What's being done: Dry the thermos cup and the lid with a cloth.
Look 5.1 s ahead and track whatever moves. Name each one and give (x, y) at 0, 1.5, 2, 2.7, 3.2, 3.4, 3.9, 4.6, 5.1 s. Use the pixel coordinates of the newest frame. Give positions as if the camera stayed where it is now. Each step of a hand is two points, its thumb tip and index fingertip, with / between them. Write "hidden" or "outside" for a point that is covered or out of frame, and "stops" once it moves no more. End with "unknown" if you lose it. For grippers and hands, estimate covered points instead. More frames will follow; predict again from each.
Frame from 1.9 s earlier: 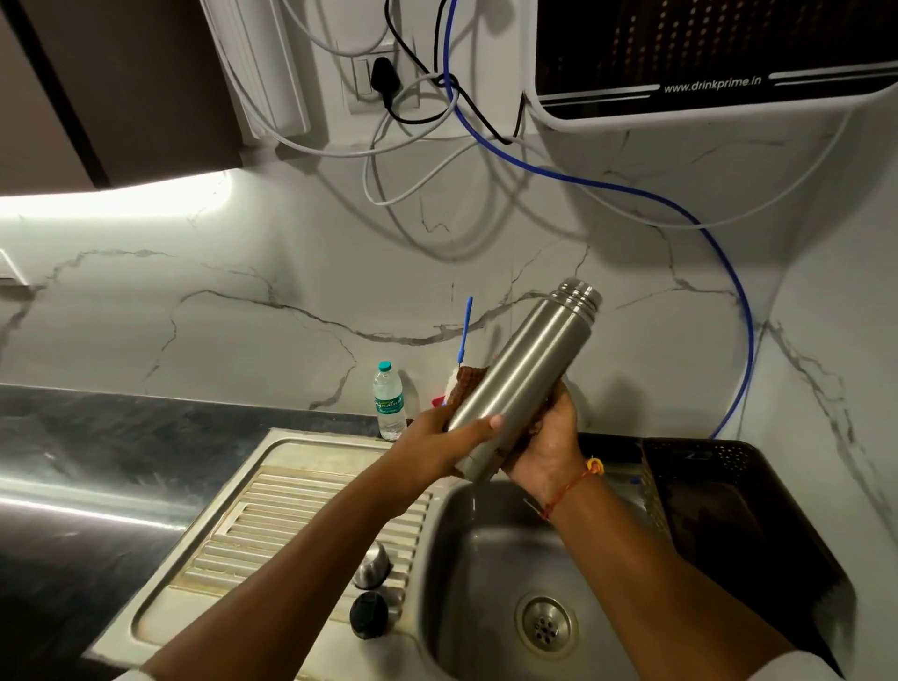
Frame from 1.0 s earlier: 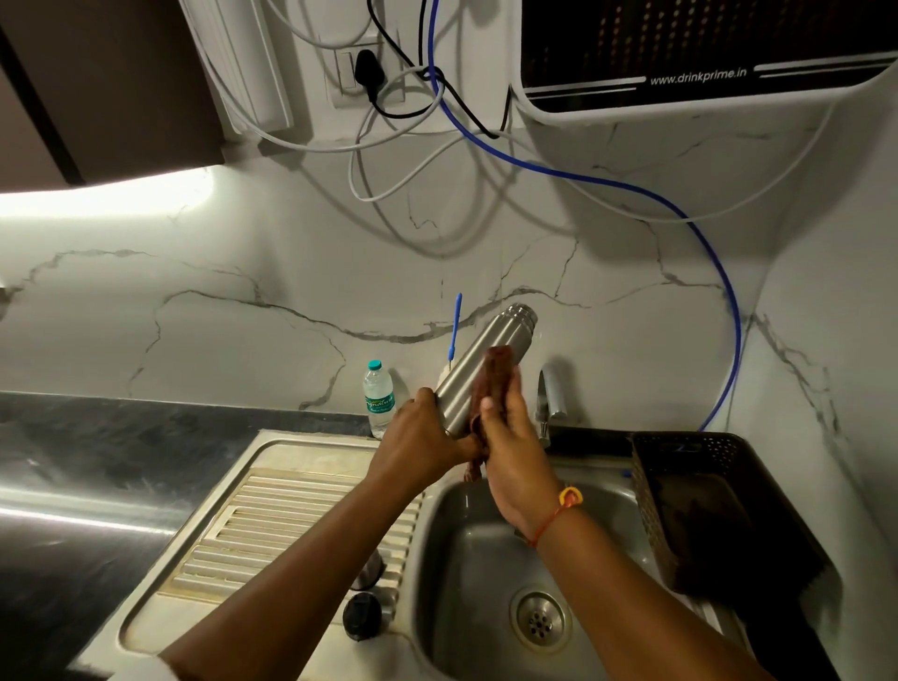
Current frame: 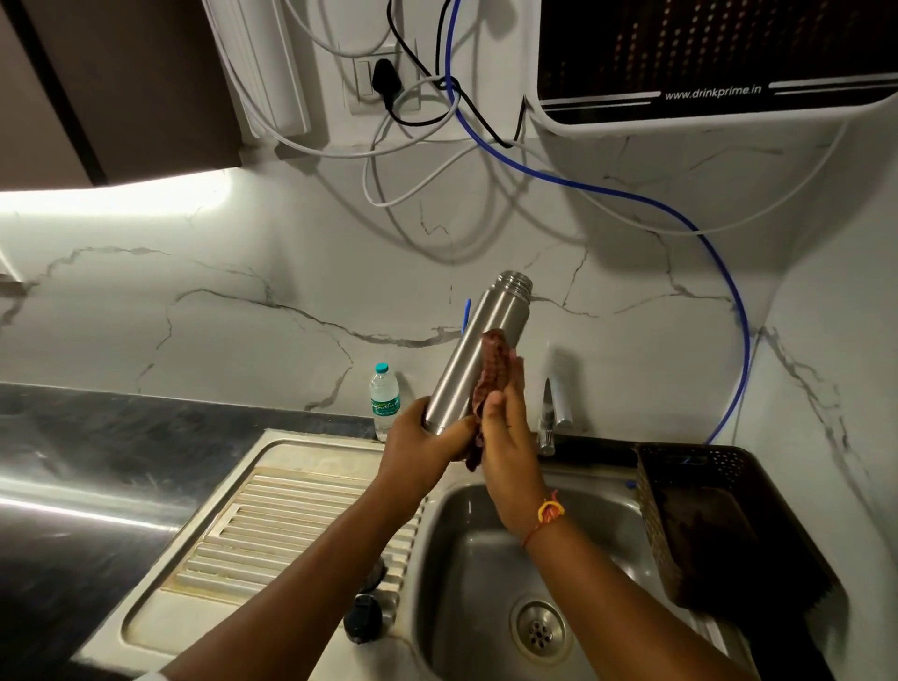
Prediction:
stainless steel thermos bottle: (467, 372) (489, 401) (483, 398) (495, 417) (497, 414) (517, 417) (529, 397) (486, 418) (519, 452)
red checkered cloth: (490, 382) (523, 384) (517, 378) (549, 364) (552, 389) (565, 409) (565, 409) (533, 405) (583, 374)
left hand: (481, 423)/(457, 406) (496, 480)/(487, 439) (504, 466)/(482, 413) (506, 491)/(484, 422) (501, 488)/(465, 414) (517, 489)/(496, 423) (523, 445)/(491, 373) (480, 427)/(483, 409) (503, 468)/(496, 456)
right hand: (497, 388)/(504, 354) (496, 390)/(492, 380) (495, 378)/(491, 368) (537, 338)/(520, 351) (578, 350)/(522, 350) (571, 361)/(510, 359) (584, 362)/(536, 357) (574, 360)/(522, 357) (588, 381)/(541, 375)

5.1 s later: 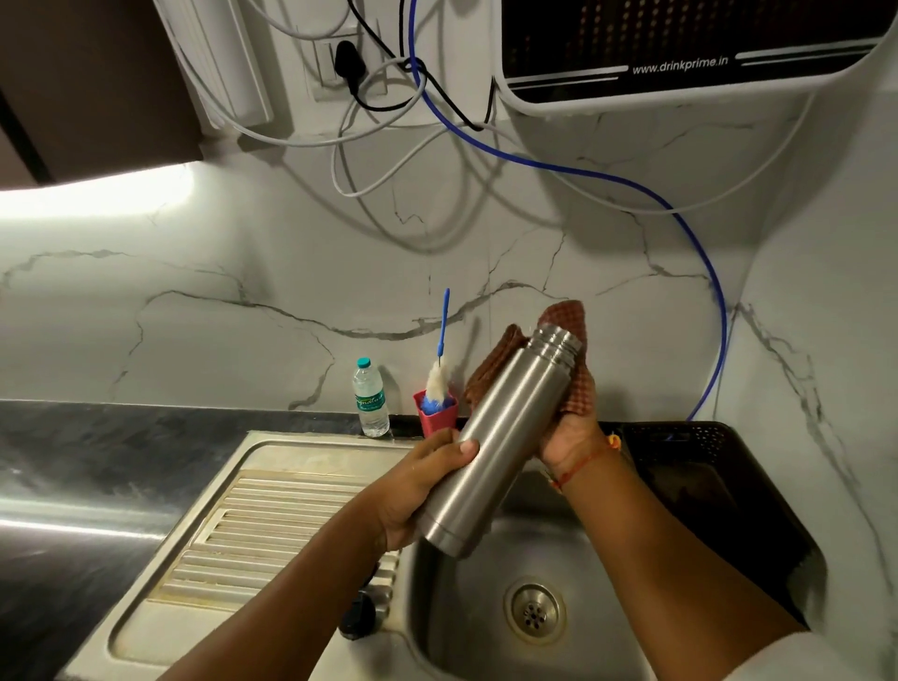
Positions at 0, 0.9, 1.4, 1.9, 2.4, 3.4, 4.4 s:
stainless steel thermos bottle: (501, 441) (466, 427) (456, 440) (445, 398) (448, 426) (456, 454) (430, 409)
red checkered cloth: (561, 359) (539, 435) (516, 391) (521, 431) (514, 393) (544, 449) (521, 446)
left hand: (484, 459)/(479, 446) (472, 473)/(436, 409) (460, 468)/(431, 408) (451, 431)/(413, 381) (448, 455)/(423, 393) (469, 492)/(458, 426) (429, 440)/(412, 390)
right hand: (565, 366)/(521, 362) (578, 376)/(542, 371) (521, 395)/(518, 373) (523, 395)/(516, 387) (515, 392)/(510, 378) (537, 379)/(524, 369) (510, 395)/(501, 390)

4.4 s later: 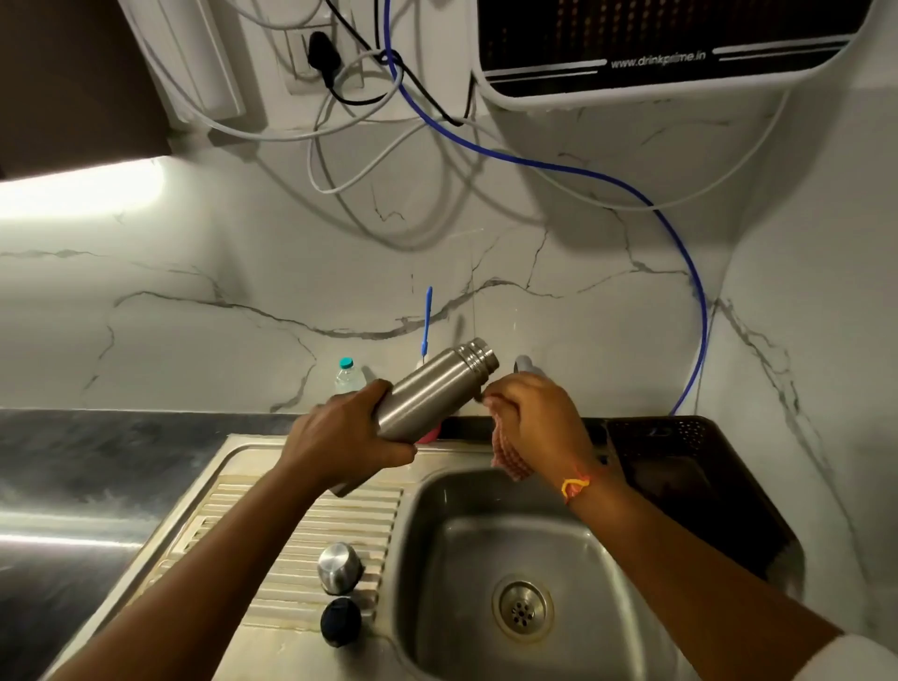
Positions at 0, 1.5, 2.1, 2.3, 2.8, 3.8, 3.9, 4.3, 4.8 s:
stainless steel thermos bottle: (414, 411) (440, 457) (446, 459) (440, 469) (419, 484) (407, 479) (409, 484) (407, 476) (374, 488)
red checkered cloth: (507, 447) (499, 428) (504, 445) (532, 445) (542, 447) (531, 470) (502, 432) (531, 484) (509, 472)
left hand: (414, 443)/(395, 392) (451, 498)/(419, 439) (459, 511)/(439, 440) (439, 521)/(438, 442) (416, 519)/(421, 463) (397, 525)/(404, 456) (398, 534)/(409, 467) (404, 518)/(405, 450) (361, 531)/(365, 460)
right hand: (495, 396)/(486, 390) (510, 373)/(506, 370) (506, 368)/(498, 368) (505, 371)/(495, 373) (477, 413)/(474, 415) (493, 440)/(480, 431) (500, 443)/(486, 436) (496, 431)/(487, 426) (499, 420)/(491, 427)

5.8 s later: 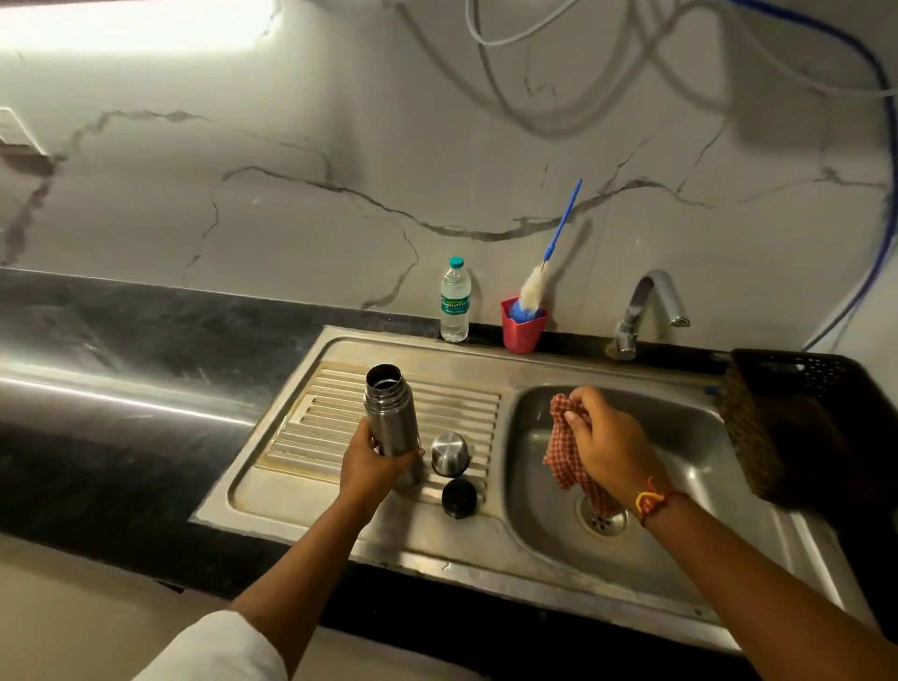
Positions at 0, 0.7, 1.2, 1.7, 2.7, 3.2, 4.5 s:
red checkered cloth: (571, 455) (558, 473) (574, 501) (565, 439) (605, 435) (566, 353) (571, 370)
black thermos stopper lid: (459, 497) (459, 497) (471, 487) (521, 381) (530, 342) (538, 330) (534, 353)
left hand: (420, 462)/(391, 426) (461, 514)/(433, 478) (484, 511)/(477, 469) (522, 394)/(516, 368) (545, 348)/(532, 324) (526, 309)/(545, 318) (542, 344)/(543, 337)
right hand: (573, 409)/(570, 400) (560, 425)/(565, 416) (557, 435)/(557, 428) (564, 361)/(562, 357) (557, 327)/(547, 286) (557, 354)/(568, 306) (557, 386)/(559, 326)

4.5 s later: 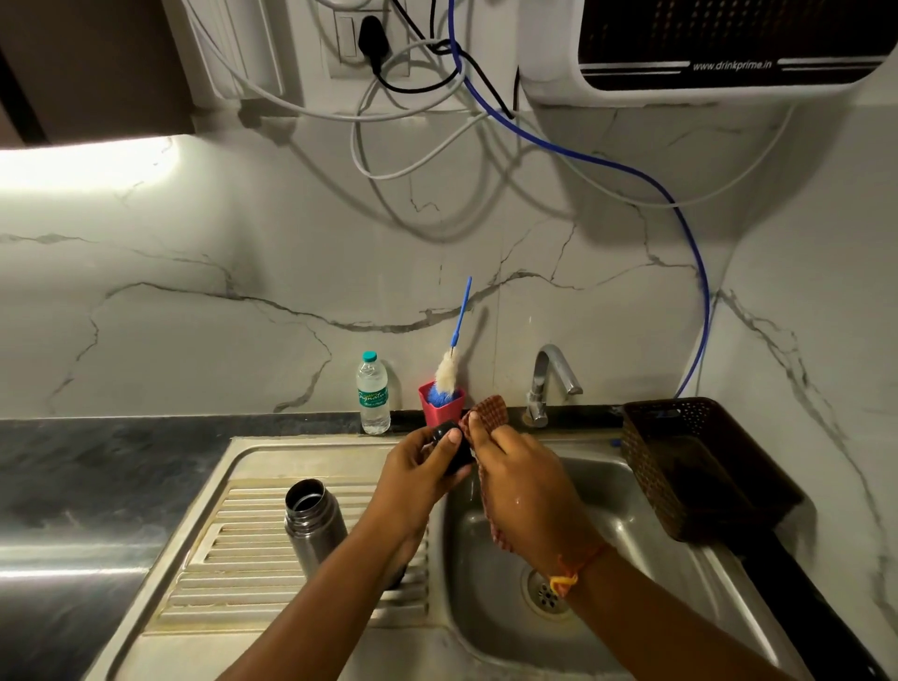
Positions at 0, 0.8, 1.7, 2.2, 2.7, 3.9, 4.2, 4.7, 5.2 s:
red checkered cloth: (488, 456) (512, 516) (481, 461) (458, 415) (500, 508) (523, 521) (472, 455) (489, 508) (524, 503)
black thermos stopper lid: (452, 445) (459, 449) (461, 454) (454, 447) (461, 453) (460, 457) (450, 454) (454, 444) (459, 478)
left hand: (457, 437)/(458, 428) (481, 460)/(462, 428) (451, 428)/(473, 427) (447, 415)/(473, 415) (442, 419)/(460, 435) (467, 466)/(464, 430) (445, 437)/(456, 429) (434, 440)/(457, 432) (442, 452)/(460, 474)
right hand: (478, 475)/(471, 416) (502, 458)/(501, 428) (486, 474)/(478, 422) (479, 472)/(462, 415) (485, 442)/(472, 412) (475, 442)/(457, 409) (473, 477)/(467, 427) (496, 441)/(480, 430) (479, 444)/(459, 441)

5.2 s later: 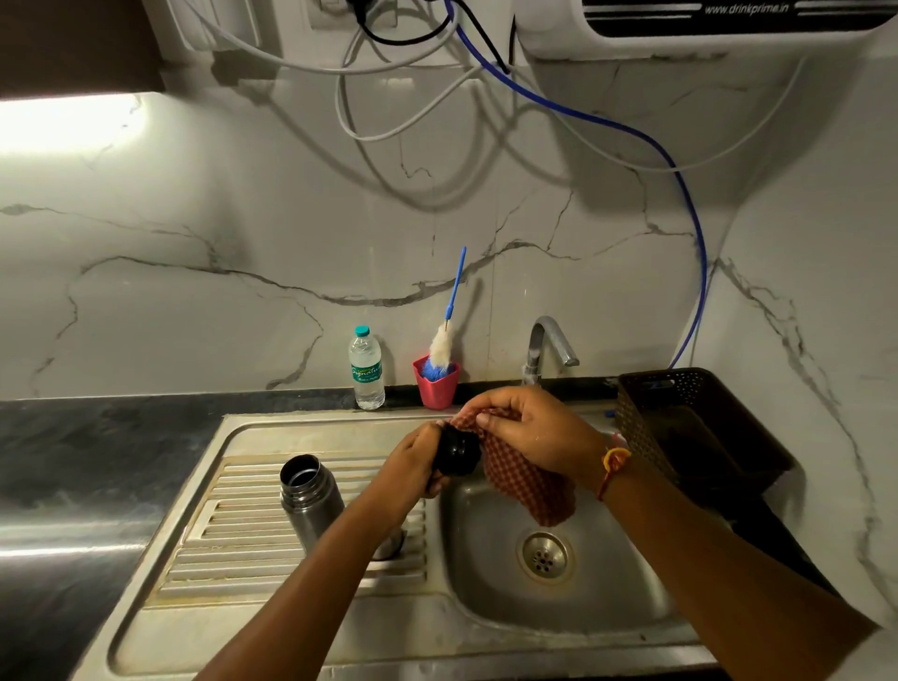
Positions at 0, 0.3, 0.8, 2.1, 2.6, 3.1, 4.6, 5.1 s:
red checkered cloth: (522, 473) (512, 484) (503, 508) (467, 548) (468, 545) (495, 528) (599, 510) (563, 396)
black thermos stopper lid: (456, 451) (446, 440) (400, 454) (384, 598) (386, 597) (401, 589) stops
steel thermos cup cap: (390, 543) (390, 543) (390, 543) (390, 543) (390, 543) (389, 538) (567, 452) (559, 433)
left hand: (439, 425)/(457, 446) (426, 428)/(451, 440) (406, 473)/(395, 471) (408, 612)/(389, 570) (422, 616)/(383, 569) (404, 531)/(402, 509) (543, 436)/(561, 437) (533, 405)/(553, 403)
right hand: (476, 416)/(456, 414) (479, 419)/(464, 419) (494, 445)/(487, 439) (452, 495)/(444, 488) (457, 491)/(449, 486) (489, 467)/(483, 460) (568, 444)/(541, 409) (571, 447)/(546, 400)

